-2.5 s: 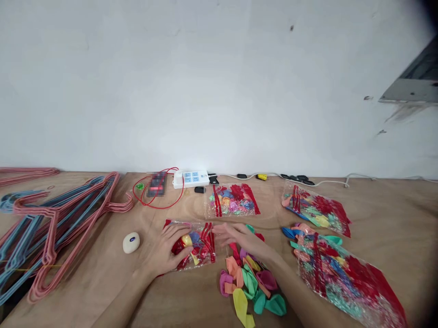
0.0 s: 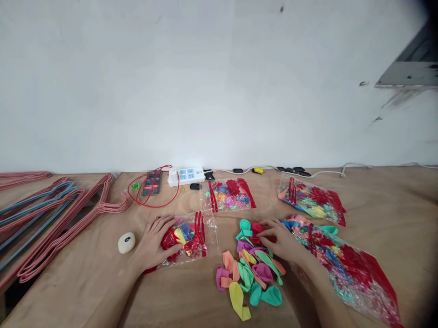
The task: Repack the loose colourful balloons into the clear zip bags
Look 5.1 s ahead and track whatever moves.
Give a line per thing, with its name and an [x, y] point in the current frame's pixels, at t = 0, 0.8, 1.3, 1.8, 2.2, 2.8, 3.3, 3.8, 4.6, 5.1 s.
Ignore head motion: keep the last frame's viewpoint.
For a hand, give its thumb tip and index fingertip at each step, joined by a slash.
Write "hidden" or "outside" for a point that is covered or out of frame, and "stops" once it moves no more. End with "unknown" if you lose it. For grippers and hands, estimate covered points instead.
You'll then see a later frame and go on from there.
red balloon: [257, 230] [259, 212] [214, 236] [197, 235] [199, 236] [207, 241] stops
teal balloon: [245, 228] [245, 228] [245, 228] [245, 228] [245, 228] [245, 228] [243, 227] [244, 222] [212, 237] [185, 239]
right hand: [259, 237]/[255, 239] [264, 221]/[258, 215] [223, 240]/[214, 234] [187, 248]/[176, 247] [216, 244]/[205, 248] [260, 227]/[252, 229] [252, 231]/[245, 228] [252, 226]/[246, 219] [231, 217]/[209, 233] [190, 221]/[181, 235]

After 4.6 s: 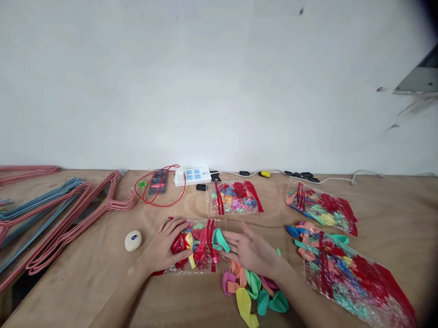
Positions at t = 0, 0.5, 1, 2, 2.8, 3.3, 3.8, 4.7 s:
teal balloon: [220, 241] [192, 240] [200, 238] stops
left hand: [189, 251]/[193, 224] [190, 252]/[191, 225] [189, 251]/[191, 225] [189, 249]/[192, 224] [185, 236]/[185, 219] [163, 173]/[153, 171] [168, 172]/[162, 168] [170, 167]/[158, 166]
right hand: [240, 220]/[217, 236] [198, 223]/[189, 237] [237, 223]/[223, 224] [252, 239]/[247, 235] [251, 240]/[246, 236] [249, 242]/[244, 239] stops

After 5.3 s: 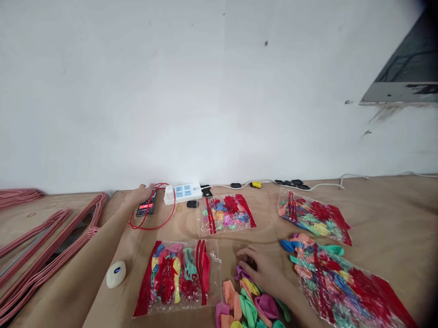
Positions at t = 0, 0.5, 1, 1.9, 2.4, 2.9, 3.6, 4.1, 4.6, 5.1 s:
clear zip bag with red print: [177, 276] [177, 276] [182, 274] [184, 274] [183, 274] [184, 267] [183, 278] [183, 277] [182, 279] [181, 275]
purple balloon: [242, 273] [242, 273] [244, 272] [249, 256] [249, 257] [248, 258] [248, 261] [246, 262] [231, 246] [201, 270]
mint green balloon: hidden hidden [239, 273] [243, 242] stops
left hand: [154, 189]/[150, 185] [141, 197]/[137, 190] [177, 277]/[181, 249] [175, 271]/[180, 251] [171, 273]/[176, 248] [169, 279]/[176, 253] [173, 272]/[180, 253] [174, 270]/[181, 254] [175, 314]/[178, 255] [176, 297]/[177, 253]
right hand: [242, 262]/[237, 260] [243, 255]/[238, 253] [247, 273]/[244, 262] [253, 238]/[248, 236] [253, 239]/[252, 243] [251, 243]/[248, 247] [252, 260]/[242, 245] [244, 273]/[248, 276] [243, 267]/[235, 251] [205, 281]/[197, 269]

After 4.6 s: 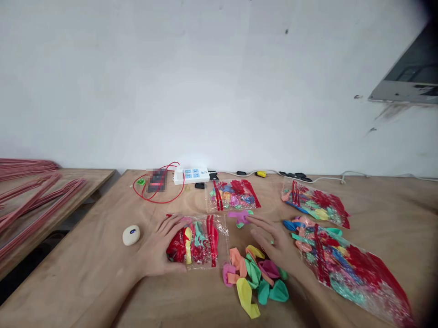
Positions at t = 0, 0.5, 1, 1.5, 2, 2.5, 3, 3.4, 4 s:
purple balloon: [240, 217] [209, 236] [188, 230] [198, 228] stops
peach balloon: hidden hidden hidden hidden [251, 254] [251, 237] [241, 236] [239, 240] [239, 240]
left hand: [187, 269]/[191, 221] [188, 257]/[189, 220] [188, 263]/[186, 217] stops
right hand: [252, 231]/[244, 220] [217, 240]/[208, 233] [201, 209]/[187, 225] [246, 215]/[241, 215] [248, 252]/[249, 251] [252, 231]/[249, 235] [248, 245]/[245, 246] [247, 267]/[239, 268] [247, 230]/[251, 235]

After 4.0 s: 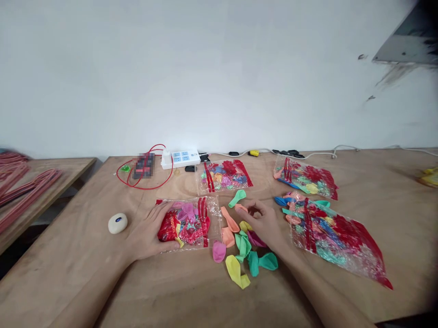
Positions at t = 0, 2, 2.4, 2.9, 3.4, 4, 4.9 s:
mint green balloon: [237, 198] [237, 198] [237, 198] [237, 198] [237, 198] [237, 198] [225, 199]
peach balloon: [230, 220] [191, 218] hidden hidden hidden hidden hidden
mint green balloon: [244, 241] [244, 241] [244, 241] [247, 236] [239, 219] [261, 184] hidden
right hand: [237, 209]/[241, 214] [203, 223]/[197, 226] [232, 224]/[227, 228] [245, 235]/[241, 229] [243, 208]/[240, 211] [258, 191]/[254, 187] [236, 211]/[225, 203]

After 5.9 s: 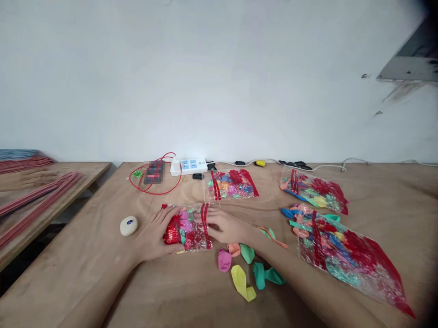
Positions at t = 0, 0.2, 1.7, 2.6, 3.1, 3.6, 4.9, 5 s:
magenta balloon: [265, 251] [265, 251] [264, 246] [243, 206] [198, 219] [189, 223] hidden hidden
orange balloon: [277, 241] [277, 241] [277, 241] [277, 241] [277, 241] [277, 241] [267, 212] [268, 205]
right hand: [203, 229]/[195, 228] [226, 223]/[217, 221] [258, 257]/[268, 256] [251, 212]/[244, 202] [204, 235]/[199, 238] [194, 242]/[180, 237] [267, 204]/[263, 208] [270, 202]/[264, 203]

